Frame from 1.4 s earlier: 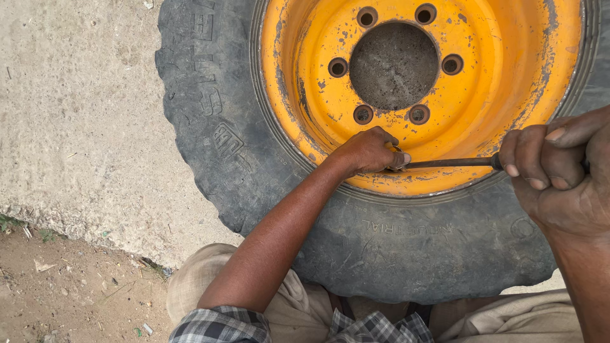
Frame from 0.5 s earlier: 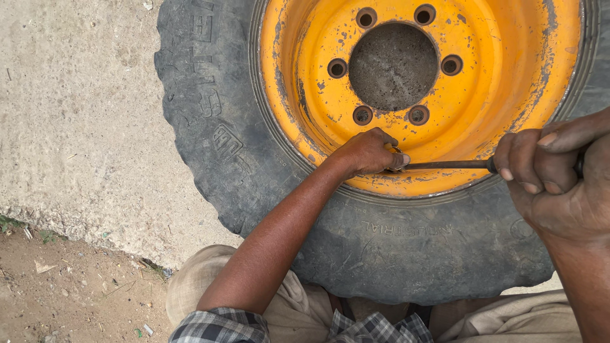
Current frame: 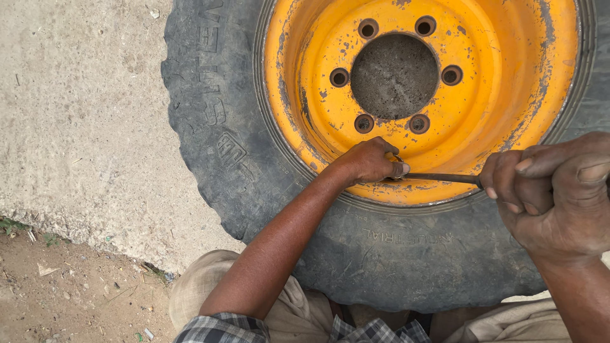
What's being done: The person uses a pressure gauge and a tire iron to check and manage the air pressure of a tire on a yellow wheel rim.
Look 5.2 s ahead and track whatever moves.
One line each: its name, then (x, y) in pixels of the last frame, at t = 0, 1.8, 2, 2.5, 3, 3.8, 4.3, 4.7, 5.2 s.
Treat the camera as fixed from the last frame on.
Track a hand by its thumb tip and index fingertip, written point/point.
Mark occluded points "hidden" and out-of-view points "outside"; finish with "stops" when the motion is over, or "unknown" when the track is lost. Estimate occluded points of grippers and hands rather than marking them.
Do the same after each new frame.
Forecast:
long metal tire iron with dark handle: (476, 180) (507, 193) (491, 210) (485, 214) (464, 210) (484, 204) (497, 205) stops
left hand: (407, 170)/(391, 152) (420, 181)/(404, 176) (416, 186)/(400, 182) (413, 187)/(400, 173) (413, 187)/(399, 169) (415, 185)/(401, 173) (420, 185)/(399, 169) stops
right hand: (589, 186)/(523, 178) (602, 179)/(569, 194) (609, 206)/(571, 216) outside/(566, 210) (573, 237)/(521, 221) (595, 211)/(543, 203) (606, 223)/(575, 244) (599, 223)/(564, 235) outside/(567, 199)

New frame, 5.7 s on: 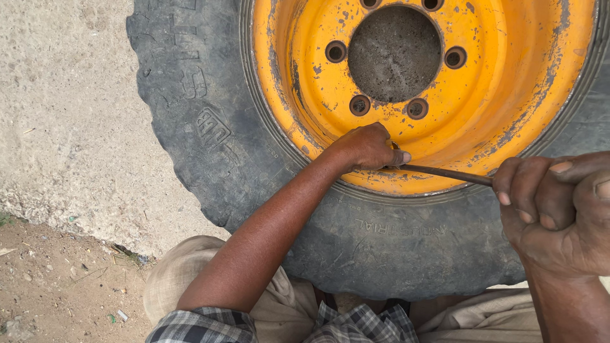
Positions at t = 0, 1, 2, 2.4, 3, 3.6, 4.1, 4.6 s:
long metal tire iron with dark handle: (486, 181) (486, 174) (483, 171) (481, 171) (477, 174) (476, 173) (476, 175) (472, 176)
right hand: (592, 204)/(548, 212) (582, 180)/(544, 175) (581, 160)/(548, 172) (581, 157)/(548, 166) (598, 183)/(538, 169) (598, 184)/(547, 212) (589, 181)/(542, 208) (588, 188)/(524, 180)

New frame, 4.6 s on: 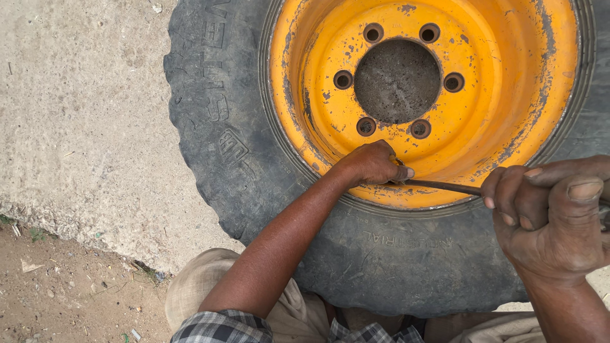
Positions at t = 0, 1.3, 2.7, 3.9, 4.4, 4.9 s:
right hand: (583, 202)/(527, 196) (577, 190)/(532, 188) (554, 212)/(515, 203) (554, 206)/(525, 192) (560, 193)/(524, 183) (562, 185)/(522, 181)

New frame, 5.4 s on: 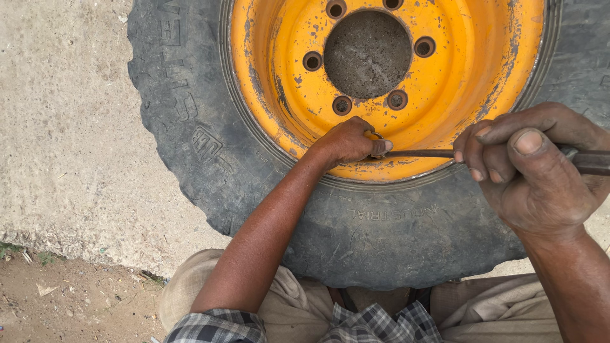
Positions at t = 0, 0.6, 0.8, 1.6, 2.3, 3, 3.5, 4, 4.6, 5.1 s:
long metal tire iron with dark handle: (450, 153) (451, 152) (452, 153) (454, 154) (448, 155) (449, 155) (447, 154) (432, 156) (440, 160) (443, 161)
right hand: (522, 138)/(487, 141) (523, 136)/(491, 138) (526, 135)/(492, 140) (532, 135)/(492, 143) (520, 138)/(486, 146) (515, 140)/(486, 144) (513, 138)/(485, 143) (500, 159)/(470, 150) (514, 160)/(480, 158) (517, 165)/(477, 169)

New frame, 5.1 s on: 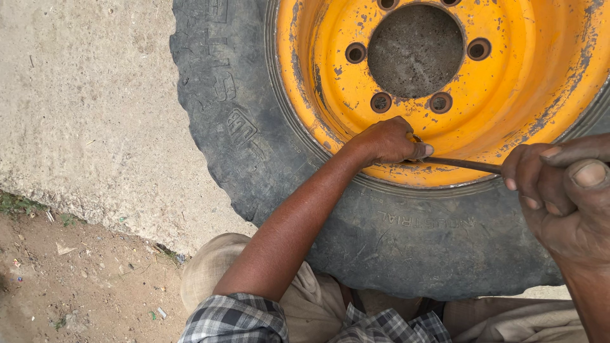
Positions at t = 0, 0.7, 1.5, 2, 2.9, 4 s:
right hand: (582, 180)/(531, 181) (594, 178)/(543, 195) (597, 179)/(541, 163) (589, 168)/(539, 159) (589, 173)/(542, 161) (587, 170)/(542, 164)

